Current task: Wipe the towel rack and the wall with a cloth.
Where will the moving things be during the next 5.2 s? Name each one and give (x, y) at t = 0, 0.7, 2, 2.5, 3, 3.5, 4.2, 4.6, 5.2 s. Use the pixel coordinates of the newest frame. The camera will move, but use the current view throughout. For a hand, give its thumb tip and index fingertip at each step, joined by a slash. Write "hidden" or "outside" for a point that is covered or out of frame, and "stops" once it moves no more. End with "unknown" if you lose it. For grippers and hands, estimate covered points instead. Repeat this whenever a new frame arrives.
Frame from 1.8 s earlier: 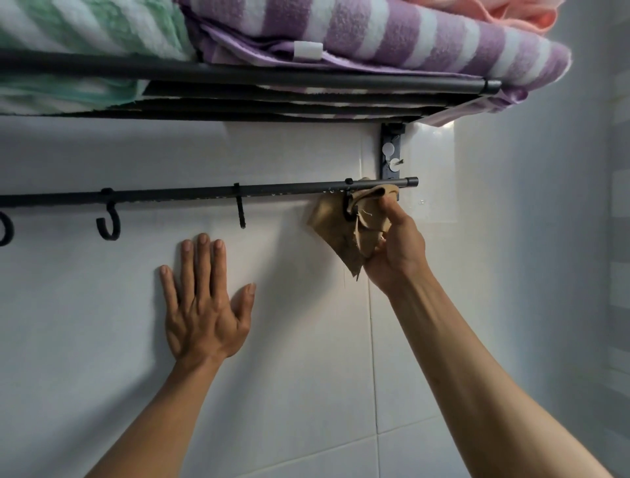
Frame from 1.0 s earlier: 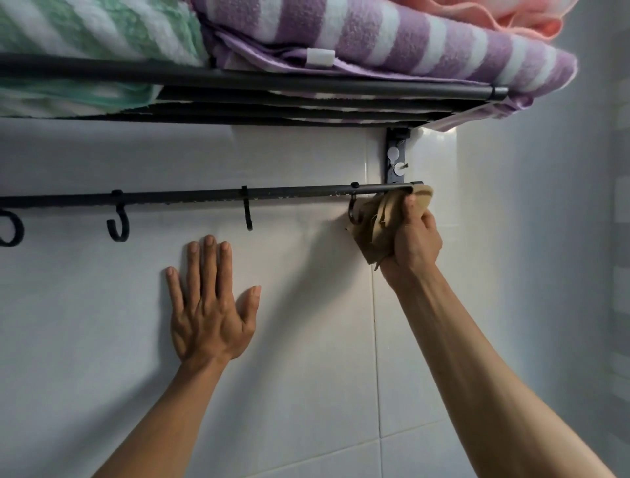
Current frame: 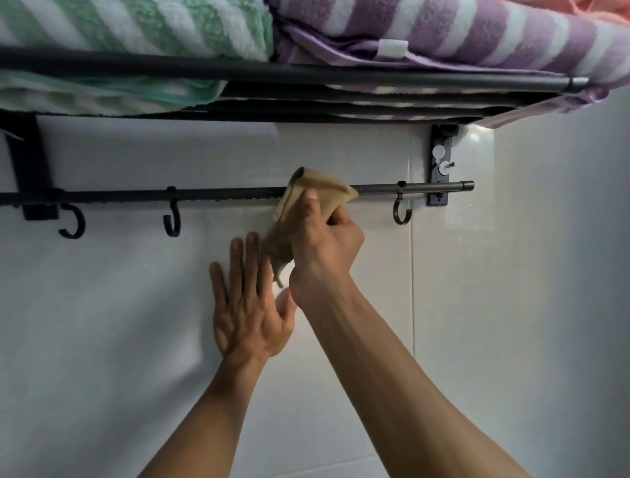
tan cleaning cloth: (303, 209) (304, 220) (301, 232) (276, 294) (192, 216) (232, 220) (195, 222) (242, 228) (212, 257)
left hand: (286, 291)/(258, 246) (289, 285)/(258, 243) (141, 304)/(107, 262) (119, 314)/(90, 273) stops
right hand: (308, 192)/(300, 197) (302, 199)/(296, 209) (322, 199)/(301, 210) (308, 264)/(272, 265) (199, 210)/(183, 203) (245, 198)/(226, 207) (205, 198)/(194, 205) (259, 212)/(245, 207) (230, 225)/(204, 230)

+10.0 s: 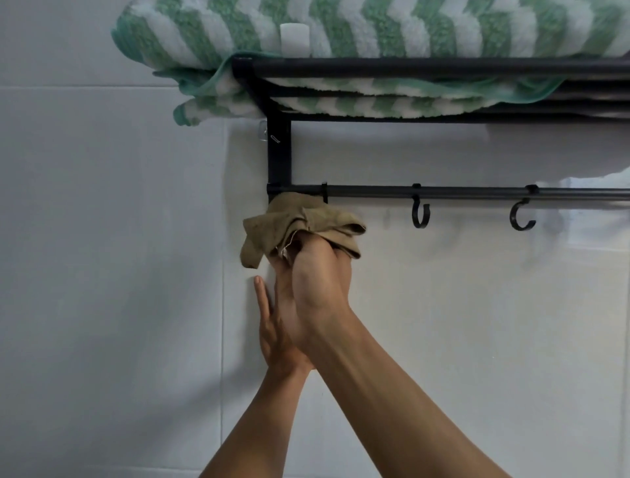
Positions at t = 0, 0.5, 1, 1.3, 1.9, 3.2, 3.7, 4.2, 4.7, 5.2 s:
tan cleaning cloth: hidden (398, 291) (557, 336) outside (586, 229) (322, 315) (343, 308) (547, 292) (590, 376) (476, 386)

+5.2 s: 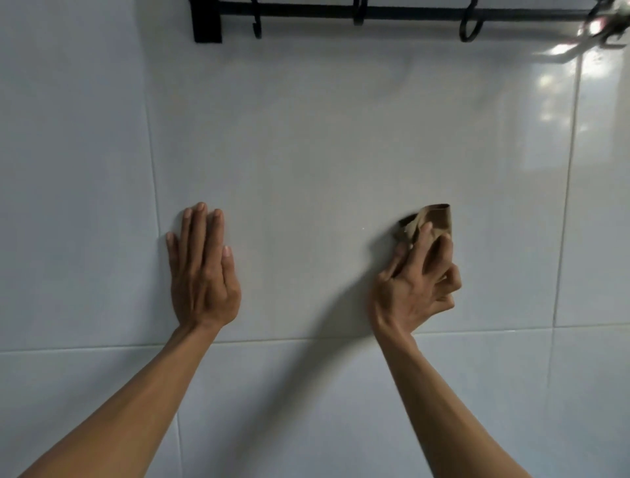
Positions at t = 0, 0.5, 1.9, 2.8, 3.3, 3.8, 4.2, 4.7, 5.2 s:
tan cleaning cloth: (428, 232) (283, 249) (258, 250) hidden hidden hidden hidden outside outside
left hand: (219, 246)/(209, 212) (205, 246)/(204, 215) (244, 155)/(251, 153) unknown
right hand: (405, 249)/(424, 230) (268, 282)/(296, 241) (262, 183)/(240, 206) unknown

